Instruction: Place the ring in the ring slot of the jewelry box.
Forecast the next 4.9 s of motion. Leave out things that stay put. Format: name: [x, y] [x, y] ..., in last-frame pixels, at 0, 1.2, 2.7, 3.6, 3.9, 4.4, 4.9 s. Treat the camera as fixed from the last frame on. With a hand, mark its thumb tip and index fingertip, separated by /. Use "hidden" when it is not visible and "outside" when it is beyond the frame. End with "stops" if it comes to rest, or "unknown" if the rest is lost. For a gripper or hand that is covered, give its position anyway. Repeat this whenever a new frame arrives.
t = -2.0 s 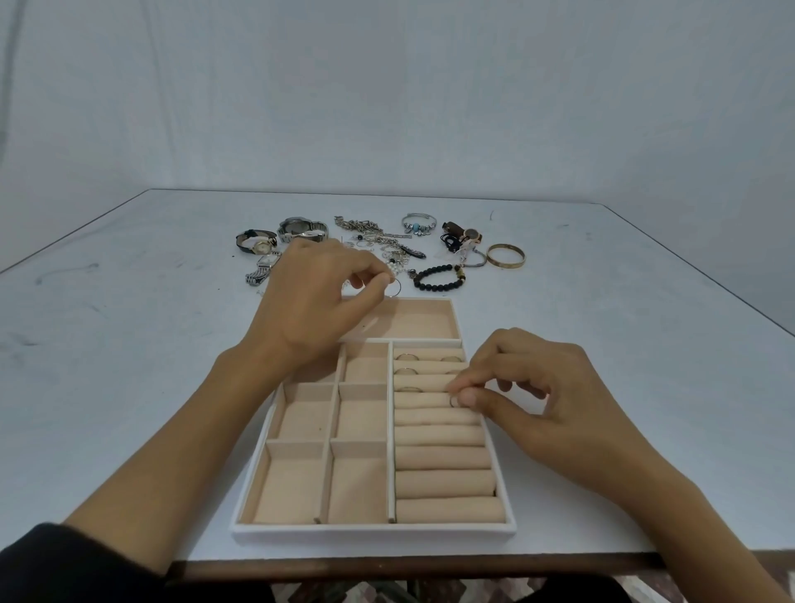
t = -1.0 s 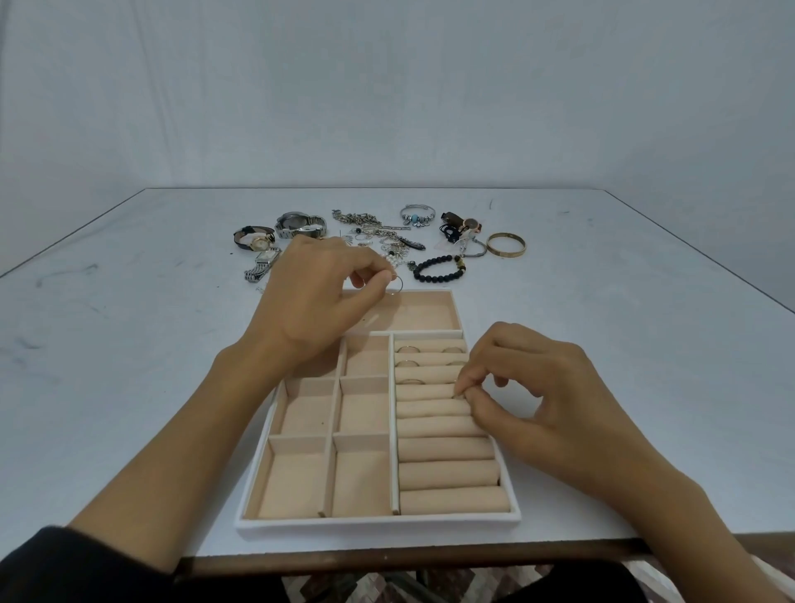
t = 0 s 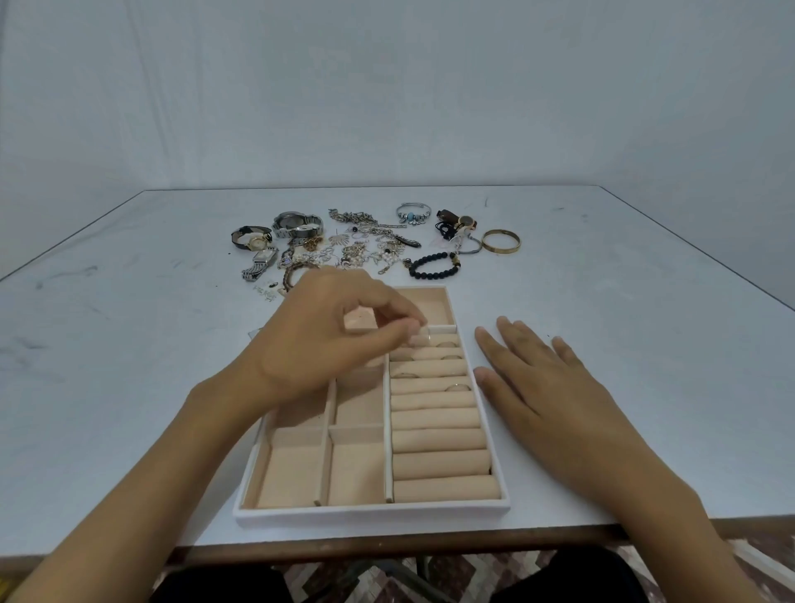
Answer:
thin metal ring: [420, 337] [412, 389] [408, 395] [408, 395] [408, 395] hidden hidden
left hand: [419, 317]/[424, 319] [416, 385]/[423, 385] [330, 236]/[337, 228] [318, 245]/[332, 246] [293, 237]/[314, 231] [318, 236]/[325, 236] [365, 235]/[376, 236]
right hand: [481, 364]/[476, 313] [482, 365]/[477, 314] [477, 357]/[476, 312] [429, 239]/[422, 244] [381, 224]/[368, 222] [381, 235]/[375, 238] [414, 230]/[398, 233]

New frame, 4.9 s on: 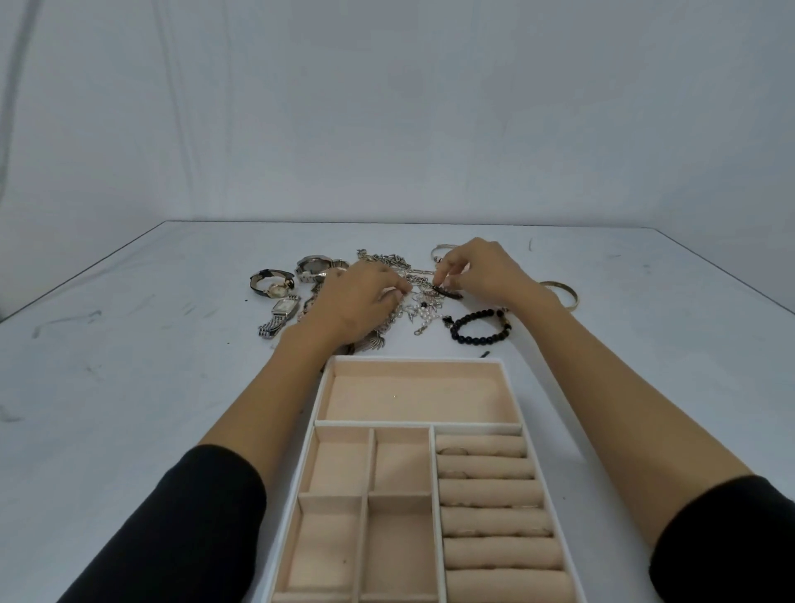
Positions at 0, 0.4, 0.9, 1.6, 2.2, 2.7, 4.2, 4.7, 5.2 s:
thin metal ring: hidden hidden [433, 294] [437, 282] [427, 276] [429, 281] [419, 260] [430, 254] [452, 311]
thin metal ring: hidden hidden hidden hidden hidden hidden [414, 293] [405, 279] [433, 306]
left hand: [399, 286]/[410, 285] [406, 282]/[413, 276] [411, 289]/[404, 292] [411, 290]/[403, 289] [404, 287]/[398, 291] [404, 286]/[403, 282] [421, 291]/[415, 291] [410, 276]/[406, 264] [433, 298]/[435, 288]
right hand: [453, 280]/[435, 283] [444, 280]/[432, 278] [442, 296]/[429, 290] [440, 279]/[435, 272] [429, 267]/[428, 266] [430, 275]/[428, 273] [422, 256]/[419, 255] [431, 248]/[431, 247] [451, 309]/[451, 307]

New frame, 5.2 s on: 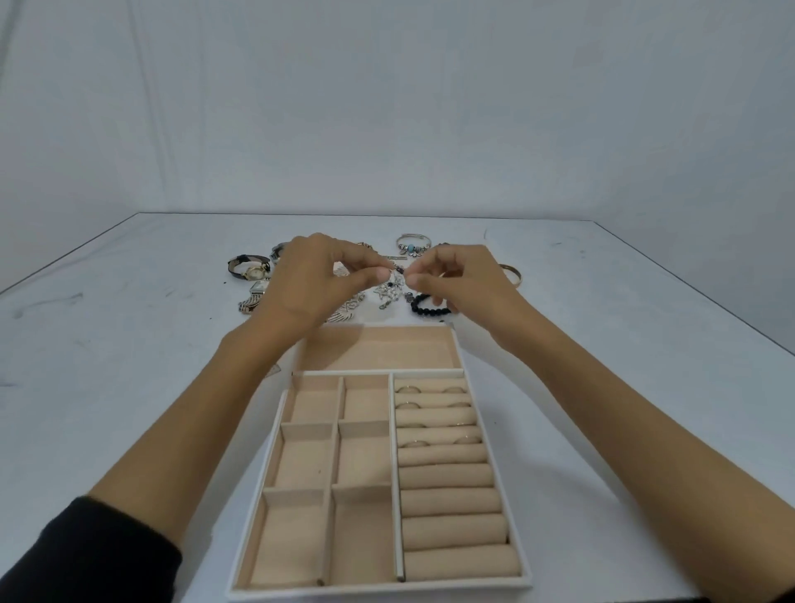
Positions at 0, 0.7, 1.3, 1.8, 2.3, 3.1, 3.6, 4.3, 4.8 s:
thin metal ring: [409, 282] [468, 441] [469, 458] stops
thin metal ring: [393, 277] [398, 339] [394, 344] [397, 351] [423, 414] [416, 461] stops
left hand: [392, 270]/[394, 262] [408, 329]/[403, 324] [405, 332]/[402, 329] [405, 337]/[402, 336] [434, 413]/[429, 393] [437, 438]/[439, 428] [435, 455]/[432, 439] [415, 392]/[417, 390] [319, 281]/[327, 274]
right hand: [408, 281]/[408, 279] [466, 439]/[470, 438] [478, 451]/[463, 455] [497, 449]/[469, 457] [497, 423]/[477, 362] [493, 421]/[479, 360] [487, 418]/[479, 360] [488, 420]/[478, 360] [518, 430]/[476, 357]

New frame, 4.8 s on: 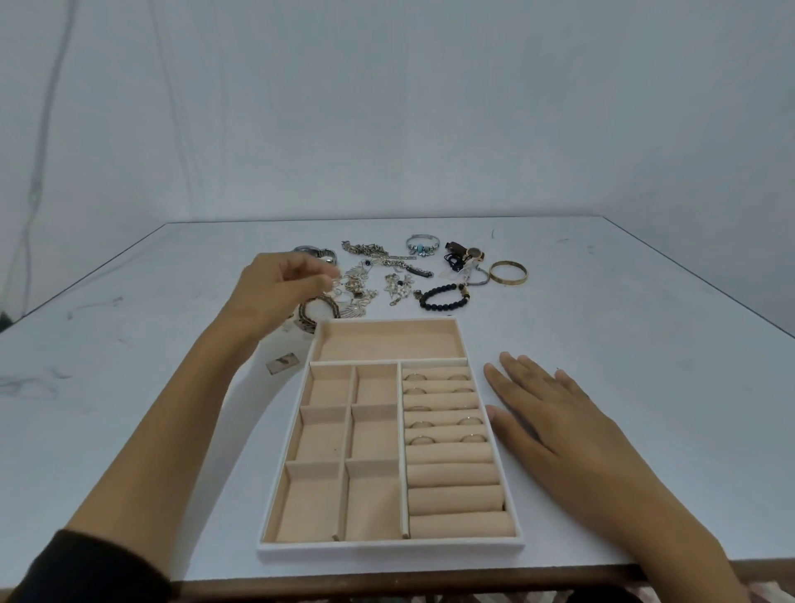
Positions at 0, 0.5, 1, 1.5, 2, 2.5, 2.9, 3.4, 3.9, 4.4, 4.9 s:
thin metal ring: hidden hidden hidden hidden hidden hidden hidden hidden hidden [408, 288] [396, 256]
left hand: [332, 280]/[340, 273] [340, 281]/[342, 281] [363, 296]/[365, 293] [356, 290]/[363, 272] [357, 294]/[375, 283] [370, 288]/[371, 271] [347, 269]/[354, 262] [372, 266]/[370, 274] [364, 271]/[364, 278] [363, 271]/[364, 278] [361, 263]/[359, 274]
right hand: [511, 406]/[479, 346] [513, 411]/[478, 349] [482, 385]/[466, 354] [435, 279]/[417, 271] [425, 271]/[380, 273] [383, 271]/[371, 270] [392, 277]/[390, 278] [375, 266]/[374, 266] [408, 284]/[397, 282] [405, 284]/[419, 284] [393, 253]/[403, 254]

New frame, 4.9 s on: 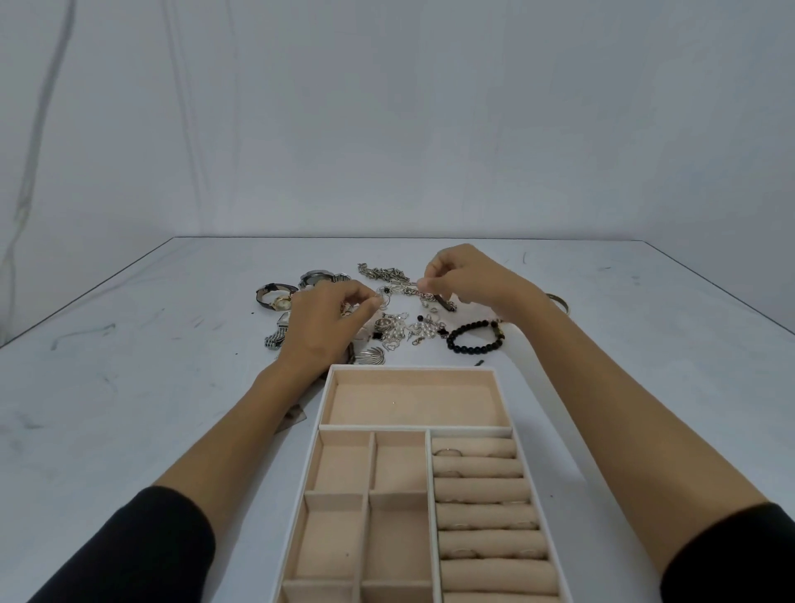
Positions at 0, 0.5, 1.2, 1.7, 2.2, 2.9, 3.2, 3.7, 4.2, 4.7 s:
thin metal ring: [381, 300] [409, 316] [420, 383] [414, 380] [413, 389] [411, 393] [429, 424] [479, 585] [474, 595] [472, 602]
thin metal ring: [421, 288] [436, 301] [518, 541] [521, 560] [522, 559] stops
left hand: [381, 296]/[378, 307] [404, 314]/[407, 317] [414, 387]/[417, 381] [403, 381]/[410, 374] [408, 388]/[412, 380] [412, 395]/[411, 374] [432, 421]/[433, 415] [495, 587]/[494, 570] outside/[494, 591] outside
right hand: [417, 284]/[429, 286] [430, 309]/[439, 303] [533, 579]/[539, 578] [535, 596]/[531, 591] [550, 588]/[518, 587] [582, 555]/[533, 550] [563, 510]/[554, 418] [566, 518]/[552, 422] [560, 510]/[551, 421] [560, 515]/[552, 422]

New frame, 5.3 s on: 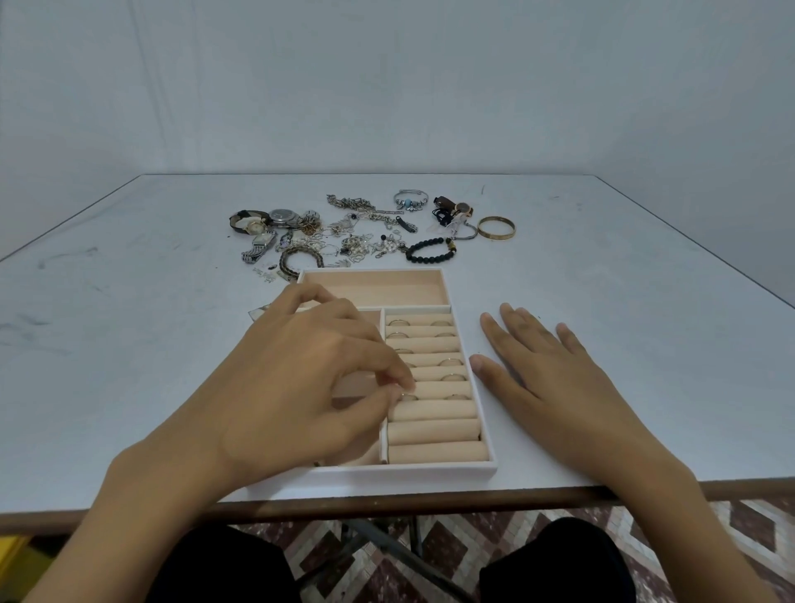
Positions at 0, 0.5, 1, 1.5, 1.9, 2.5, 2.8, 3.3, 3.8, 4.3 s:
left hand: [406, 391]/[419, 394] [406, 386]/[414, 391] [344, 250]/[355, 251] [324, 230]/[335, 217] [312, 235]/[327, 232] [315, 229]/[330, 225] [325, 232]/[324, 240] [325, 227]/[327, 229] stops
right hand: [479, 354]/[482, 302] [479, 354]/[483, 302] [476, 353]/[481, 300] [471, 345]/[473, 296] [446, 274]/[456, 282] [386, 225]/[365, 218] [438, 203]/[410, 198] [396, 216]/[368, 215] [381, 216]/[383, 212] [402, 198]/[401, 210]

